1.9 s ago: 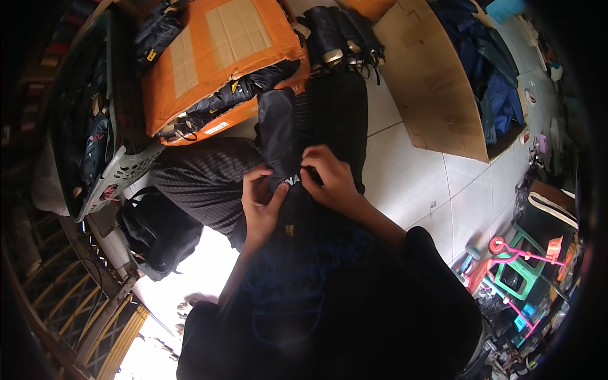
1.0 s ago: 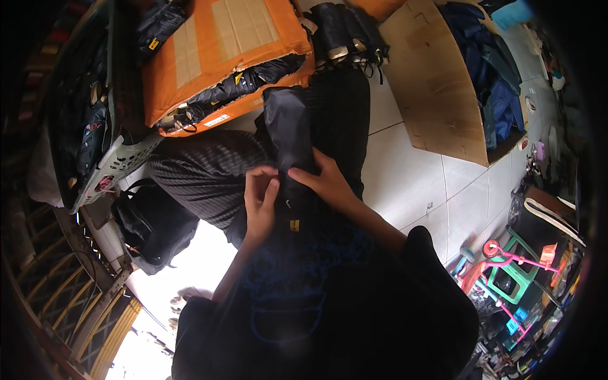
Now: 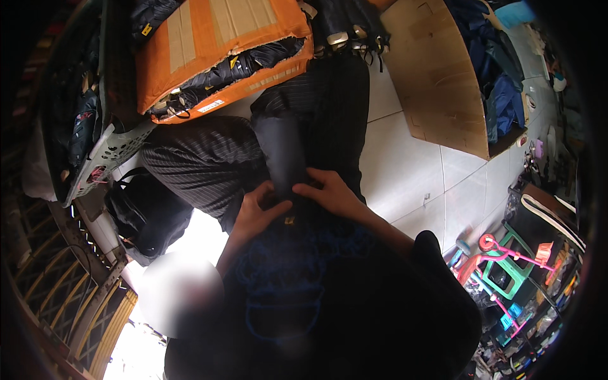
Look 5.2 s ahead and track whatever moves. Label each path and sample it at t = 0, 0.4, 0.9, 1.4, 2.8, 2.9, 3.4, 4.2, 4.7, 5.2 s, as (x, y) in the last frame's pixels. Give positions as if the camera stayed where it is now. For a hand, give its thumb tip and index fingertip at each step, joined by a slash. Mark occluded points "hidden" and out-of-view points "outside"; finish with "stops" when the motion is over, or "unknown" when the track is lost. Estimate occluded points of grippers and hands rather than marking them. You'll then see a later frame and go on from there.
folded black umbrella in sleeve: (285, 169) (285, 171) (278, 140) (274, 126) (283, 101) (285, 100) (253, 103) (252, 113) (242, 108) (259, 106)
left hand: (288, 204)/(283, 188) (285, 202)/(279, 181) (285, 147)/(282, 139) (259, 121)/(279, 121) (273, 151)/(271, 148) (270, 153)/(267, 148) (281, 127)/(275, 112) (294, 151)/(291, 122) (288, 146)/(284, 118) (295, 150)/(294, 124)
right hand: (294, 189)/(299, 183) (299, 204)/(297, 189) (290, 183)/(292, 158) (277, 175)/(289, 130) (286, 149)/(283, 120) (294, 143)/(287, 120) (272, 156)/(279, 117) (286, 156)/(277, 131) (288, 142)/(268, 137) (303, 132)/(273, 132)

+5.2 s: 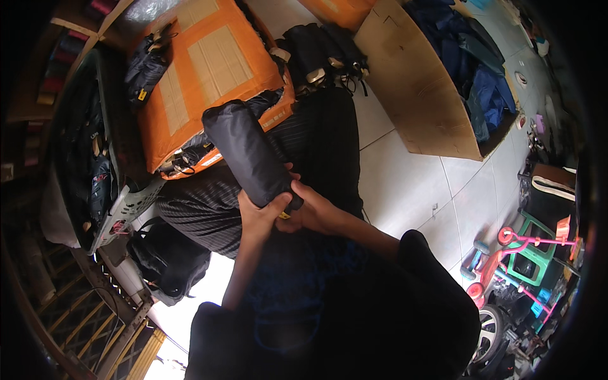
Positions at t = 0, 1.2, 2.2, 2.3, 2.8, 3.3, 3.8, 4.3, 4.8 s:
folded black umbrella in sleeve: (252, 157) (340, 40) (346, 42) stops
black umbrella sleeve: hidden hidden (484, 49) (485, 49) (483, 38) (327, 37) (196, 133) (184, 162) (186, 156)
folded black umbrella with yellow tag: (147, 76) (147, 76) (147, 76) (147, 76) (147, 76) (147, 76) (147, 76) (156, 80) (200, 76)
left hand: (287, 194)/(284, 170) (289, 176)/(286, 158) (290, 165)/(293, 156) (291, 166)/(294, 156) (291, 166)/(294, 157) (292, 134)/(275, 101) (205, 152)/(196, 143) (189, 178)/(179, 173) (188, 176)/(180, 169)
right hand: (293, 176)/(269, 178) (343, 41)/(355, 42) (470, 49)/(478, 34) (469, 49)/(475, 36) (481, 38)/(480, 30) (345, 54)/(346, 17) (210, 122)/(199, 94) (174, 85)/(154, 71) (218, 80)/(214, 47)

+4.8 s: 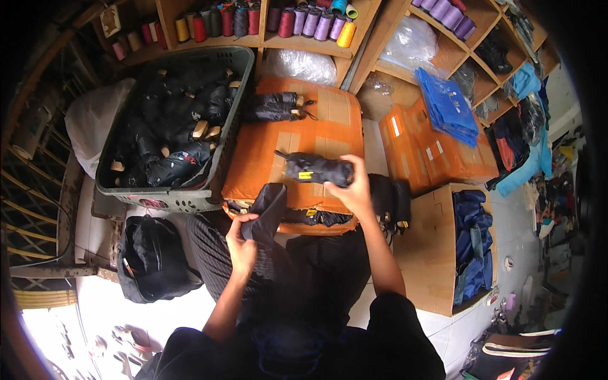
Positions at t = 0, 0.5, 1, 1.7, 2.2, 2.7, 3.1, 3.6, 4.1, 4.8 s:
black umbrella sleeve: (266, 213) (299, 198) (311, 199) (306, 214) (303, 225) (305, 245) (303, 245) (304, 251) (314, 240) (313, 254)
folded black umbrella with yellow tag: (318, 169) (365, 244) (336, 270) (334, 268) (323, 285) (319, 297) (322, 299) (322, 289) (320, 298) (308, 303)
left hand: (255, 227)/(255, 217) (287, 219)/(291, 194) (310, 223)/(312, 208) (311, 239)/(319, 226) (303, 258)/(310, 248) (302, 273)/(306, 263) (302, 275)/(300, 270) (305, 272)/(309, 265) (304, 276)/(310, 271) (294, 278)/(295, 268)
right hand: (327, 182)/(341, 158) (396, 221)/(368, 215) (347, 253)/(324, 237) (334, 255)/(337, 232) (316, 278)/(326, 251) (308, 291)/(324, 264) (306, 293)/(325, 265) (311, 292)/(327, 266) (313, 286)/(321, 273) (306, 289)/(315, 282)

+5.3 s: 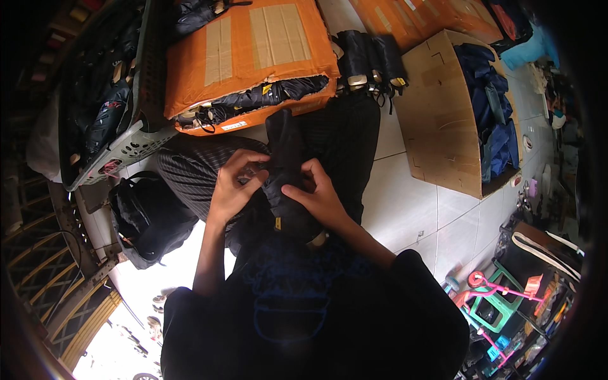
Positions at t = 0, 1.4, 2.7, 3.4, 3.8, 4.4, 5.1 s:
black umbrella sleeve: (284, 144) (271, 148) (299, 146) (340, 143) (294, 145) (310, 146) (310, 148)
folded black umbrella with yellow tag: (294, 204) (293, 204) (313, 205) (330, 199) (304, 205) (311, 210) (312, 214)
left hand: (264, 173)/(266, 158) (255, 185)/(255, 180) (324, 191)/(312, 178) (316, 183)/(314, 166) (290, 196)/(283, 174) (303, 201)/(298, 185) (305, 203)/(305, 200)
right hand: (283, 189)/(298, 173) (288, 189)/(299, 166) (328, 186)/(322, 171) (348, 173)/(320, 174) (316, 176)/(306, 169) (316, 201)/(332, 178) (315, 197)/(331, 178)

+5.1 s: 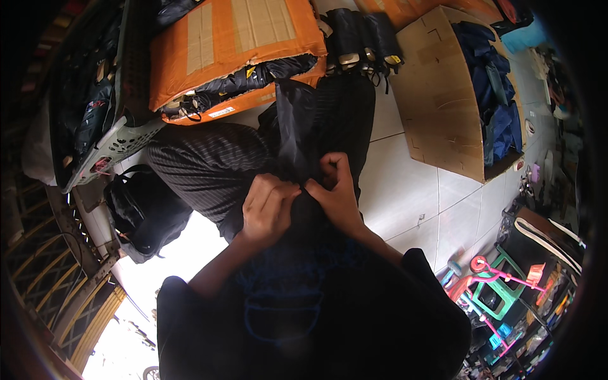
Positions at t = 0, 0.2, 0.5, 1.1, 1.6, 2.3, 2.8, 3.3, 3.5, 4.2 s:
black umbrella sleeve: (297, 131) (305, 129) (296, 131) (290, 135) (294, 137) (293, 142) (285, 139) (295, 142) (291, 136) (271, 160)
folded black umbrella with yellow tag: (303, 199) (302, 198) (299, 198) (305, 199) (307, 200) (301, 187) (296, 174) (299, 176) (294, 170) (276, 181)
left hand: (295, 188)/(293, 186) (282, 186)/(281, 173) (280, 185)/(282, 173) (284, 192)/(284, 189) (294, 185)/(288, 181) (288, 198)/(280, 193) (294, 197)/(297, 184) (289, 192)/(290, 189) (271, 181)/(269, 175) (287, 192)/(283, 182)
right hand: (306, 182)/(322, 161) (308, 179)/(324, 163) (303, 180)/(318, 164) (319, 180)/(323, 168) (320, 177)/(324, 173) (321, 192)/(307, 163) (296, 201)/(297, 168) (297, 198)/(306, 168) (289, 190)/(304, 162) (288, 214)/(293, 192)

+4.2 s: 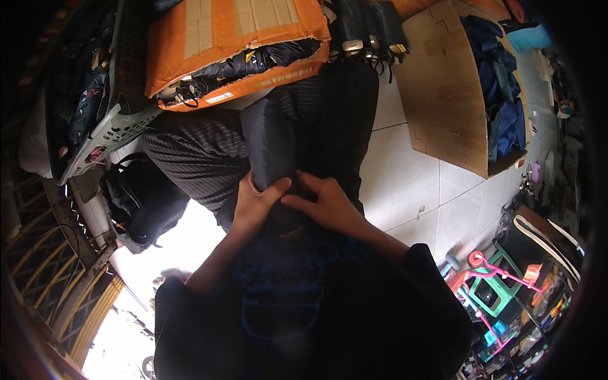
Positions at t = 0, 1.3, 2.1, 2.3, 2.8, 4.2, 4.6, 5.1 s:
black umbrella sleeve: (270, 147) (236, 126) (224, 121) (269, 109) (383, 14) (371, 15) stops
folded black umbrella with yellow tag: (275, 169) (245, 140) (234, 132) (269, 118) (381, 17) (373, 18) stops
black umbrella sleeve: hidden hidden hidden hidden hidden hidden (471, 111) (462, 74)
left hand: (286, 181)/(282, 169) (263, 152)/(267, 132) (255, 149)/(252, 115) (292, 138)/(280, 97) (288, 104)/(293, 90) (350, 53)/(354, 53) (335, 58)/(338, 58) (331, 78)/(333, 54)
right hand: (286, 203)/(292, 180) (274, 187)/(266, 159) (271, 183)/(272, 153) (293, 161)/(290, 123) (376, 30)/(388, 31) (477, 125)/(479, 116) (454, 118)/(464, 108) (499, 84)/(498, 91)

